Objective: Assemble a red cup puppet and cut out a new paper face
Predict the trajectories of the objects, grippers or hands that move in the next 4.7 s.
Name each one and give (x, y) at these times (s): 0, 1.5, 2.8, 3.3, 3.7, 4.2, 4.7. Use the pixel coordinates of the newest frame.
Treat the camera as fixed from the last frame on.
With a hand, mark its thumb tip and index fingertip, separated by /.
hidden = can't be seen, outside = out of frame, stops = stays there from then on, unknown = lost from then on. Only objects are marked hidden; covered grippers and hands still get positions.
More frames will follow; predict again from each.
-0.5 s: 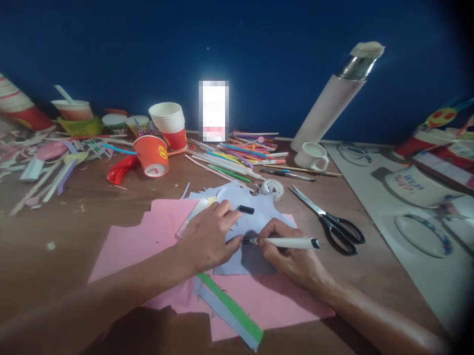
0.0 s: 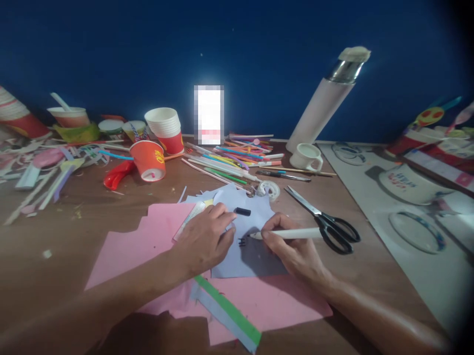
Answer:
white marker pen: (287, 235) (293, 243) (278, 246) (276, 239) (273, 245) (273, 243) (301, 235)
left hand: (234, 229)/(238, 221) (228, 225)/(234, 228) (243, 234)/(244, 241) (243, 266)/(246, 270) (244, 268)/(247, 266) (247, 267)/(245, 270) (247, 267)/(247, 264)
right hand: (264, 233)/(268, 239) (266, 227)/(260, 223) (258, 237)/(255, 221) (264, 238)/(254, 224) (262, 240)/(254, 227) (264, 237)/(255, 223) (281, 230)/(264, 229)

